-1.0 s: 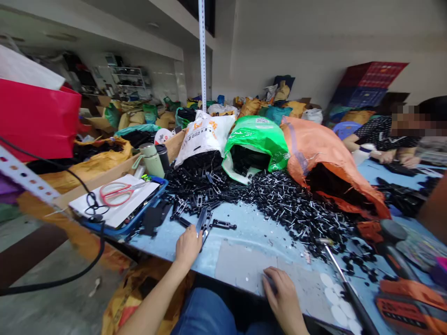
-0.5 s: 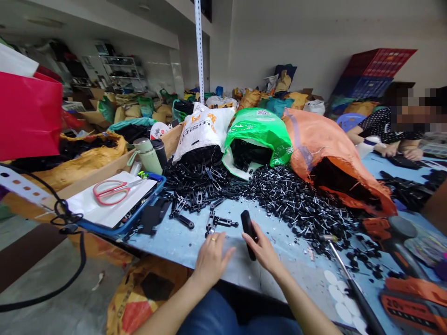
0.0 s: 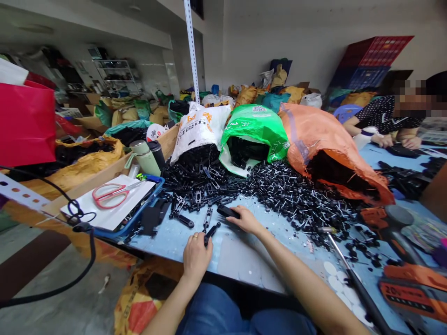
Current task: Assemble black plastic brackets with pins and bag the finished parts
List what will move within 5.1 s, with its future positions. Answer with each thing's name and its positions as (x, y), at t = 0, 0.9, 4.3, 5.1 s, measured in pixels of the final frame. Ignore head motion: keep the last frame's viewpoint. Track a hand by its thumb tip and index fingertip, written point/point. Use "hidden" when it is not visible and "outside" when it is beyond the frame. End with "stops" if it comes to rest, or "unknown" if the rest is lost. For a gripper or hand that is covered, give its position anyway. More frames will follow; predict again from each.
black ball-end link arm: (211, 233) (253, 235) (252, 267) (252, 267)
black flat hinge plate: (229, 212) (265, 234) (262, 249) (263, 257)
left hand: (200, 238)/(199, 237) (247, 234)/(249, 222) (231, 248)/(233, 239) (253, 254)/(255, 247)
right hand: (220, 218)/(220, 211) (257, 239)/(253, 221) (325, 176)/(321, 167) (291, 289)/(294, 283)

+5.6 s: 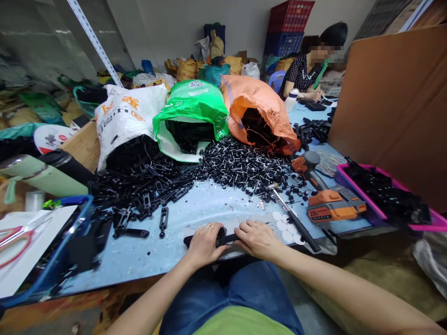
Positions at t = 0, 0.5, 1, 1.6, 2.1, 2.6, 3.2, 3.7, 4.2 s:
black ball-end link arm: (208, 246) (208, 246) (208, 246) (208, 246) (208, 246) (208, 246) (211, 249) (214, 253) (209, 246)
black flat hinge plate: (203, 238) (220, 230) stops
black bracket base piece: (234, 237) (248, 234) (251, 235) (251, 235) (251, 235) (253, 234) (251, 232) (256, 230) (255, 232)
small black-headed metal pin: hidden hidden (204, 204) (202, 232) (202, 230) (197, 227) hidden hidden hidden
small black-headed metal pin: hidden hidden hidden (242, 212) (234, 228) hidden hidden hidden hidden
left hand: (220, 246)/(214, 230) (217, 194)/(215, 190) (200, 203)/(197, 209) (191, 229)/(188, 236) (193, 227)/(188, 227) (190, 229)/(187, 224) (229, 245)/(225, 229) (207, 253)/(204, 255) (200, 251)/(198, 257)
right hand: (228, 242)/(231, 236) (239, 239)/(238, 232) (242, 194)/(240, 193) (233, 213)/(235, 213) (229, 230)/(224, 229) (233, 245)/(227, 226) (236, 241)/(227, 226) (211, 250)/(202, 232) (192, 243)/(185, 234)

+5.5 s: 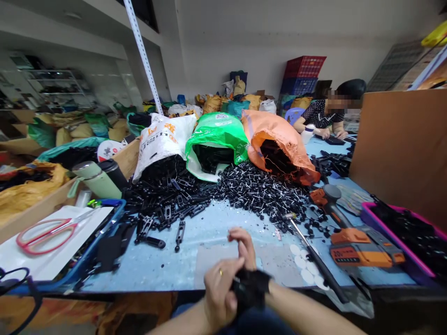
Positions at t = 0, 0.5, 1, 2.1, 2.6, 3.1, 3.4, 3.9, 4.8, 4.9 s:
black ball-end link arm: hidden hidden hidden (224, 268) (225, 268) (220, 260) (222, 254) (228, 240) (232, 256) (235, 260)
black flat hinge plate: hidden hidden hidden (251, 257) (251, 257) (245, 254) (241, 243) (239, 236) (242, 241) (241, 241)
left hand: (225, 302)/(234, 263) (210, 206)/(206, 196) (166, 178)/(163, 180) (210, 272)/(214, 272) (211, 274)/(214, 274) (211, 265)/(212, 267) (215, 255)/(215, 250) (221, 241)/(222, 228) (224, 243)/(233, 231) (228, 239)/(235, 234)
right hand: (233, 245)/(223, 236) (203, 172)/(206, 171) (203, 170)/(207, 165) unknown

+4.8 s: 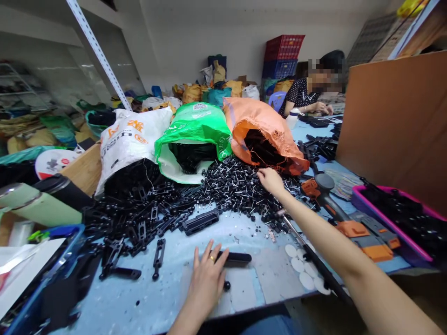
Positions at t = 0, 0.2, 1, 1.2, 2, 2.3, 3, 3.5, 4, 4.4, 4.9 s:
black ball-end link arm: (222, 280) (226, 283) (214, 300) (214, 299) (214, 295) (214, 293) (214, 293) (214, 293) (214, 293) (214, 293) (230, 288)
black flat hinge plate: (233, 258) (232, 256) (222, 270) (215, 275) (211, 277) (222, 272) (222, 272) (222, 272) (222, 272) (224, 268) (229, 275)
black bracket base piece: hidden hidden (259, 294) (254, 294) (246, 287) (255, 283) (253, 284) (253, 284) (253, 284) (259, 279) (258, 283)
small black-headed metal pin: hidden hidden hidden hidden hidden hidden (193, 263) (194, 279) hidden hidden hidden
small black-headed metal pin: hidden hidden hidden hidden hidden hidden (252, 218) (243, 262) (238, 273) hidden hidden
left hand: (210, 268)/(220, 251) (215, 260)/(223, 251) (213, 280)/(217, 265) (236, 300)/(226, 269) (235, 306)/(222, 275) (210, 212)/(209, 207) (184, 262)/(186, 259) (179, 279)/(181, 277) (184, 290)/(193, 280) (183, 293)/(193, 280) (217, 294)/(208, 286)
right hand: (252, 175)/(252, 174) (271, 161)/(272, 160) (258, 293)/(258, 285) (245, 296)/(251, 285) (242, 290)/(246, 278) (249, 286)/(248, 273) (244, 224)/(242, 220) (237, 265)/(235, 261) (231, 276)/(227, 276) (237, 295)/(227, 275) (246, 307)/(258, 285)

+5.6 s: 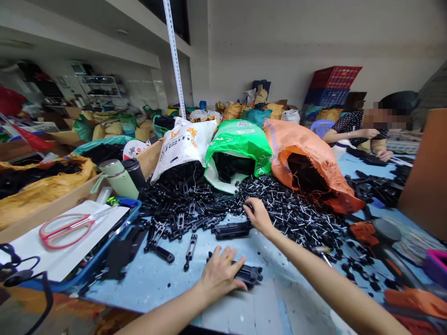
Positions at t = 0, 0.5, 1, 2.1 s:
black flat hinge plate: (241, 270) (232, 237) stops
black bracket base piece: (242, 278) (232, 244) stops
left hand: (240, 282)/(236, 251) (202, 206)/(202, 195) (197, 181)/(199, 177) (266, 295)/(271, 275)
right hand: (236, 207)/(235, 203) (224, 167)/(220, 164) (227, 180)/(223, 169) (279, 286)/(264, 262)

